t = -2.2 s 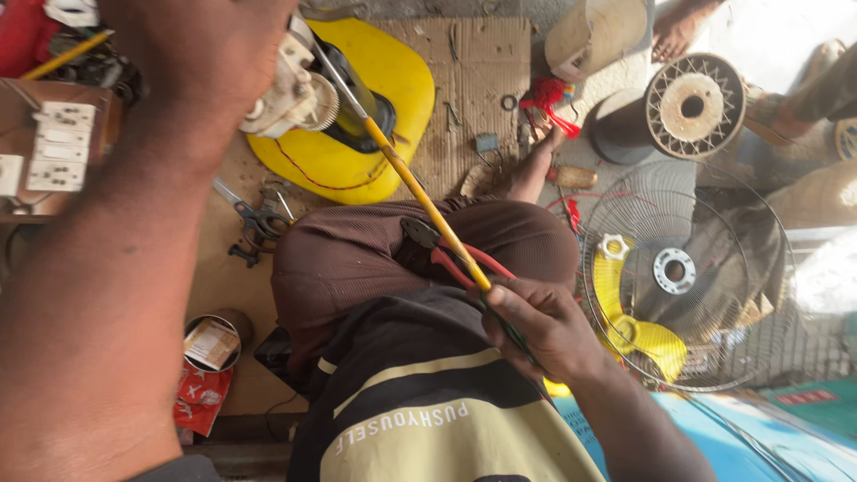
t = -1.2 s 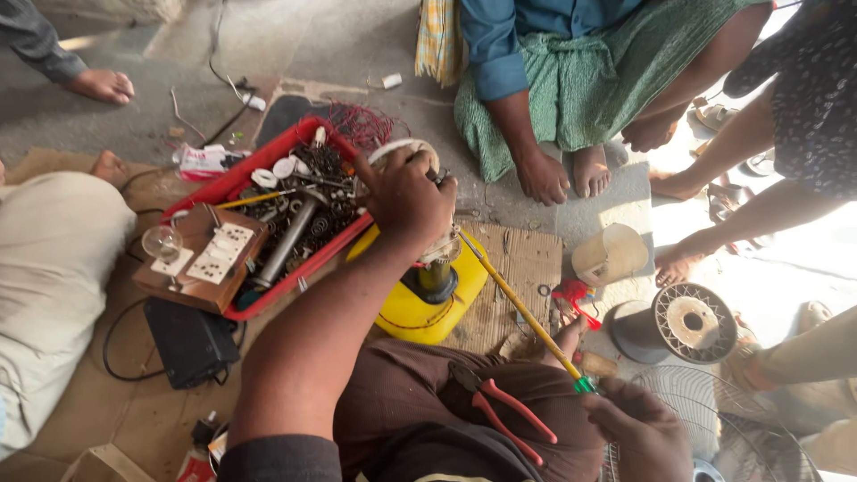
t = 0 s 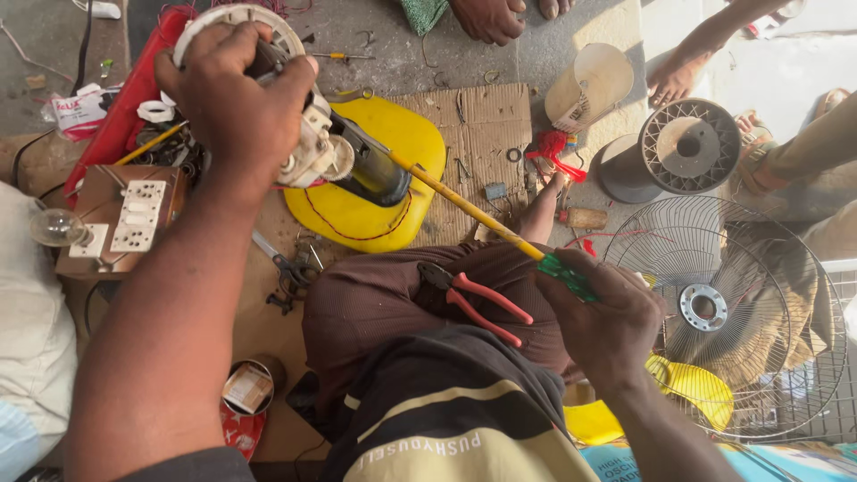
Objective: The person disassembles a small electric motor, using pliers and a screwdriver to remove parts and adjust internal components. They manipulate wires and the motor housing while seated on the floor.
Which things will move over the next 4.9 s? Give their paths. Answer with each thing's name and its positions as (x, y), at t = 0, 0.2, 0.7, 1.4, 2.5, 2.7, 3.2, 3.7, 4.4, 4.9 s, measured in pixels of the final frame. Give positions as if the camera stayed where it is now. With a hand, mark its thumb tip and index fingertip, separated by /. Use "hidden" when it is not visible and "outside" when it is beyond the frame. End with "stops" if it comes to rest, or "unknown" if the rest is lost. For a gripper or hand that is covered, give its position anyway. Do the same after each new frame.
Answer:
long yellow screwdriver with green handle: (469, 209) (452, 238) (474, 228) (443, 239) (469, 218) (436, 251) (452, 237) (455, 225) (478, 233) (468, 235)
left hand: (306, 60)/(274, 37) (297, 65)/(272, 32) (299, 58)/(255, 19) (300, 61)/(256, 29) (296, 59)/(253, 27) (297, 57)/(253, 21) (300, 64)/(261, 27) (293, 60)/(263, 24) (306, 69)/(274, 54) (297, 72)/(271, 51)
right hand: (540, 291)/(546, 264) (555, 294)/(512, 299) (545, 298)/(539, 269) (538, 300)/(497, 311) (550, 294)/(553, 269) (524, 308)/(493, 314) (556, 304)/(525, 292) (527, 297)/(533, 272) (556, 323)/(551, 294) (551, 324)/(547, 295)

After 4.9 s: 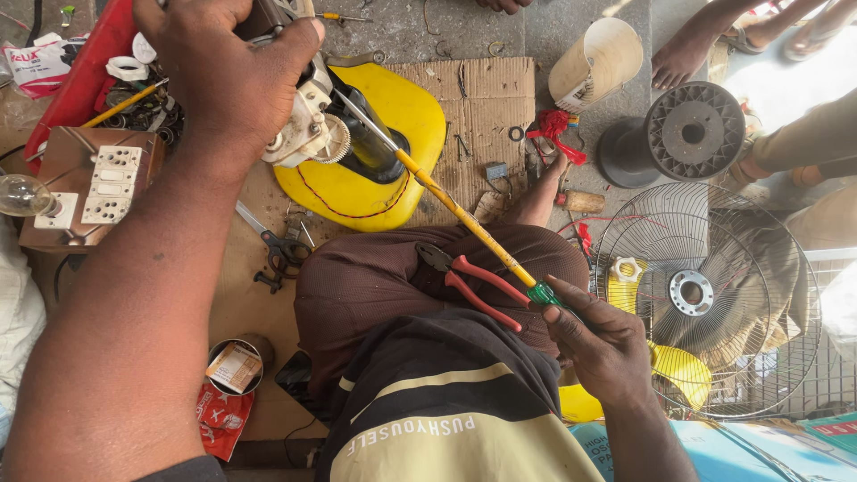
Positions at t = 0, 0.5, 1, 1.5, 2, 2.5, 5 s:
long yellow screwdriver with green handle: (471, 224) (468, 223) (452, 229) (468, 224) (475, 210) (502, 117) (471, 217)
left hand: (298, 45)/(271, 20) (299, 44)/(268, 30) (303, 41)/(269, 35) (286, 40)/(265, 38) (286, 47)/(270, 43) (294, 50)/(279, 28) unknown
right hand: (553, 315)/(550, 286) (551, 311)/(546, 281) (548, 304)/(511, 330) (572, 284)/(530, 283) (576, 283)/(559, 264) (532, 256)/(560, 231) (567, 286)/(538, 292)

